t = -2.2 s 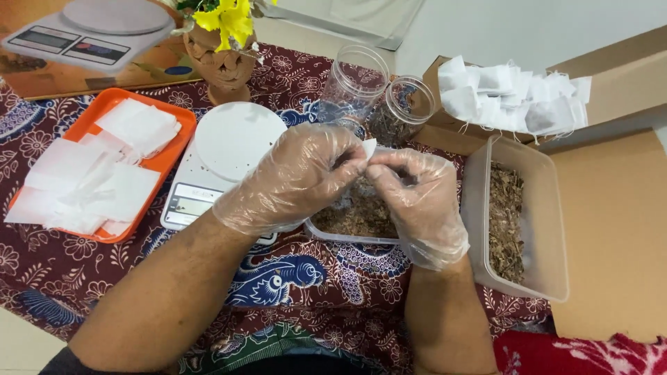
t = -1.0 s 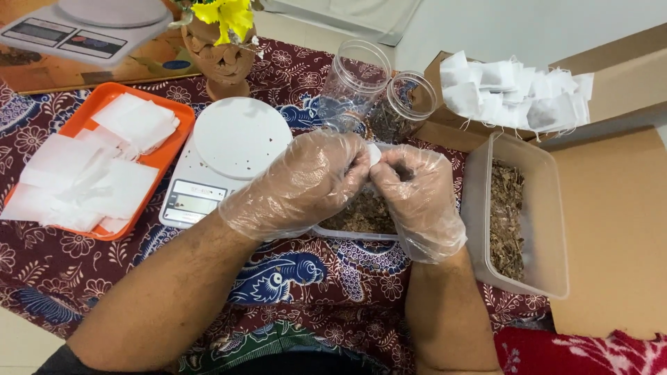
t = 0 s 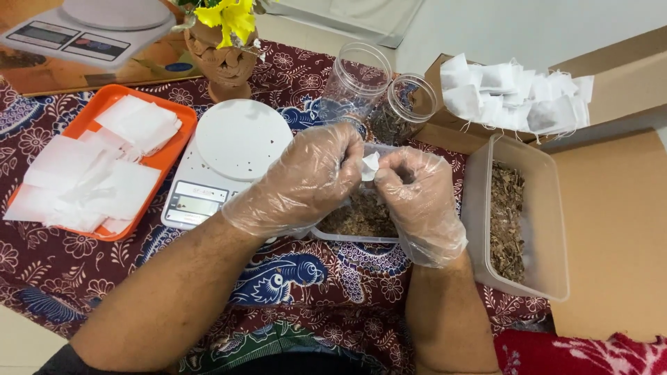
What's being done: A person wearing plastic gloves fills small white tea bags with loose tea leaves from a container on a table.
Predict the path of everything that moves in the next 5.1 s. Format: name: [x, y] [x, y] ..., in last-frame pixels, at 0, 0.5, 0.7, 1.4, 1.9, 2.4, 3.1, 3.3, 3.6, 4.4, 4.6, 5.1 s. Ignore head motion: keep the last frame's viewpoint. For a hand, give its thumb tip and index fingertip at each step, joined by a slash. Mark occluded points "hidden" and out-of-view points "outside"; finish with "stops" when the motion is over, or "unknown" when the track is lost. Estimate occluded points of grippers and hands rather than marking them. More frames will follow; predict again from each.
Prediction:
small white tea bag: [370, 166] [374, 152] [368, 157] [363, 164] [381, 169] [381, 174] [379, 178] [380, 175] [376, 183] [372, 187] [372, 186] [374, 176]
left hand: [350, 151]/[354, 173] [344, 161]/[359, 180] [348, 162]/[359, 179] [355, 143]/[358, 161] [378, 166]/[397, 162] [380, 169]/[391, 167] [375, 166]/[369, 180] [378, 160]/[372, 168] [398, 162]/[397, 153] [395, 185]/[394, 167] [399, 178]/[391, 166] [392, 155]/[378, 155]
right hand: [371, 166]/[372, 174] [370, 164]/[385, 161] [374, 170]/[374, 171] [371, 174]/[363, 171] [381, 168]/[378, 161] [381, 171]/[385, 168] [382, 179]/[386, 193] [381, 177]/[382, 182] [381, 181]/[376, 166] [379, 171]/[380, 166] [377, 171]/[381, 170] [389, 175]/[382, 175]

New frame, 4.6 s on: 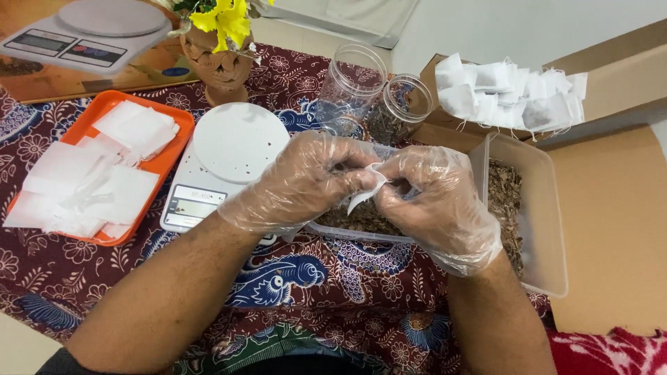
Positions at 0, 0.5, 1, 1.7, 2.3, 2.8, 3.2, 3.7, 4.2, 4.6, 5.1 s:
small white tea bag: [367, 186] [369, 177] [367, 171] [362, 176] [362, 177] [359, 182] [357, 184] [359, 177] [360, 178] [357, 178] [353, 184]
left hand: [393, 178]/[386, 166] [385, 155]/[372, 156] [373, 154]/[366, 162] [362, 162]/[358, 170] [360, 165]/[354, 171] [357, 174]/[352, 179] [357, 172]/[351, 182] [356, 168]/[355, 172] [352, 164]/[356, 166] stops
right hand: [371, 171]/[375, 171] [384, 175]/[377, 176] [396, 178]/[386, 170] [363, 228]/[373, 216] [373, 209]/[373, 205] [371, 176]/[369, 172] [373, 168]/[362, 169] [364, 198]/[375, 207] [335, 214]/[345, 204] [378, 186]/[376, 182] [353, 163]/[358, 165]

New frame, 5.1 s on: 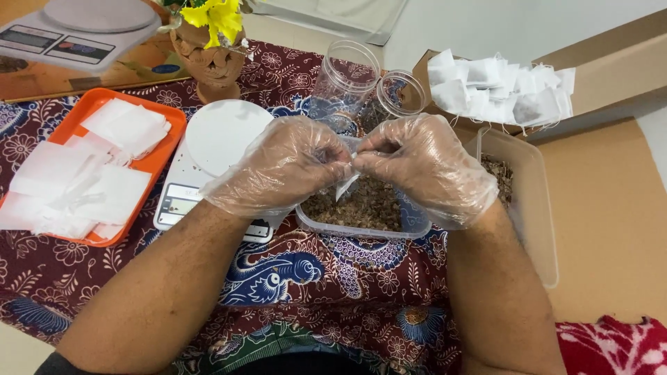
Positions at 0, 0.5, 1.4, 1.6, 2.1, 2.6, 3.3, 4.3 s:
left hand: [348, 159]/[353, 161] [344, 158]/[351, 160] [347, 146]/[349, 147] [346, 149]/[347, 151] [348, 153]/[347, 157] [348, 152]/[346, 161] [355, 159]/[347, 165] [348, 146]/[349, 159]
right hand: [347, 156]/[351, 158] [367, 147]/[365, 151] [349, 206]/[353, 204] [372, 178]/[367, 174] [344, 154]/[350, 148] [375, 161]/[366, 155] [366, 160]/[356, 155] [373, 174]/[360, 163]

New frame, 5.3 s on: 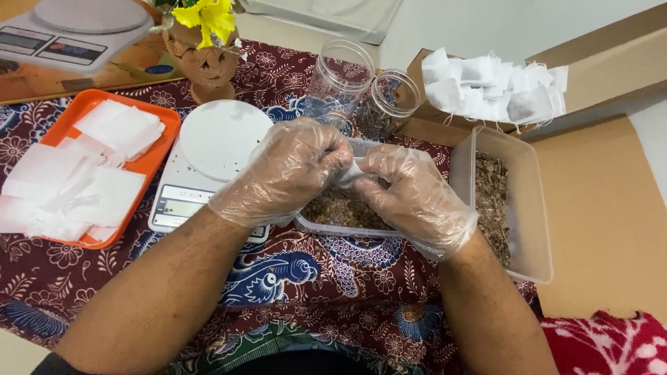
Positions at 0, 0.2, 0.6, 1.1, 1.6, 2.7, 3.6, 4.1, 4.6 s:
small white tea bag: [350, 174] [354, 173] [356, 172] [355, 172] [297, 141] [239, 149] stops
small white tea bag: hidden hidden hidden hidden hidden [140, 130] [181, 101] [362, 184] [361, 194]
left hand: [346, 150]/[336, 176] [347, 151]/[338, 179] [348, 154]/[338, 168] [353, 159]/[343, 154] [286, 111]/[287, 132] [158, 154]/[133, 134] [173, 87]/[177, 97] [363, 156]/[335, 189] [349, 180]/[347, 192]
right hand: [349, 178]/[331, 178] [354, 171]/[344, 172] [356, 169]/[358, 153] [351, 165]/[350, 177] [366, 180]/[362, 184] [370, 208]/[364, 200] [376, 199]/[372, 181] [376, 175]/[372, 161] [367, 178]/[365, 168]

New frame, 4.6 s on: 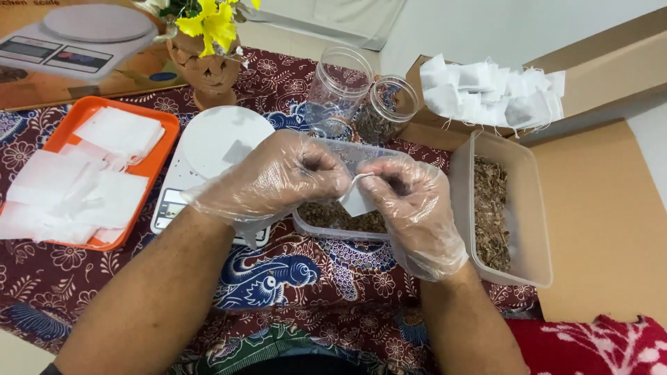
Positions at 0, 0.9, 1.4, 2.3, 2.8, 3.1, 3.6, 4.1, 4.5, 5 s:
small white tea bag: [357, 196] [346, 188] [348, 185] [349, 178] [349, 180] [349, 176] [346, 169] stops
left hand: [346, 183]/[344, 194] [349, 180]/[341, 194] [348, 172]/[348, 177] [339, 168]/[352, 174] [346, 180]/[340, 193] [357, 171]/[345, 184] [356, 169]/[335, 189] [349, 167]/[339, 188] [358, 178]/[352, 186] [354, 183]/[348, 187]
right hand: [364, 180]/[362, 170] [348, 174]/[355, 176] [351, 185]/[348, 184] [327, 199]/[332, 184] [338, 192]/[340, 186] [334, 186]/[338, 181] [340, 186]/[343, 170] [342, 182]/[342, 171] [348, 185]/[350, 174] [348, 187]/[348, 176]

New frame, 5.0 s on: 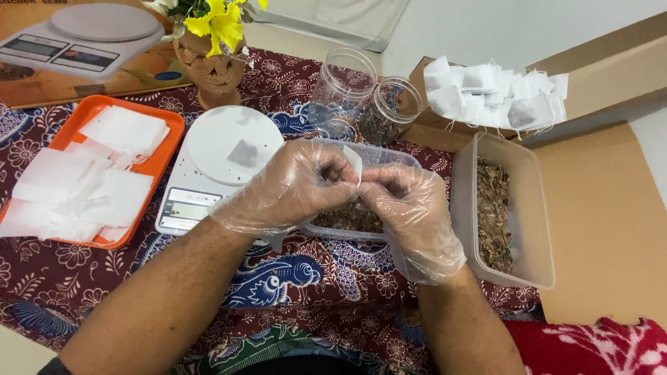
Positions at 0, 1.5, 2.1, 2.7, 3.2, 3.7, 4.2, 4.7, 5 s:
left hand: [361, 183]/[354, 188] [360, 184]/[354, 190] [353, 177]/[347, 195] [354, 181]/[337, 206] [359, 176]/[349, 194] [361, 181]/[340, 201] [353, 172]/[331, 188] [348, 166]/[329, 188] [358, 172]/[336, 193]
right hand: [353, 187]/[354, 177] [355, 187]/[356, 183] [352, 184]/[357, 178] [353, 186]/[355, 188] [357, 188]/[354, 193] [351, 187]/[343, 194] [361, 187]/[357, 196] [364, 180]/[364, 175] [352, 181]/[347, 167]

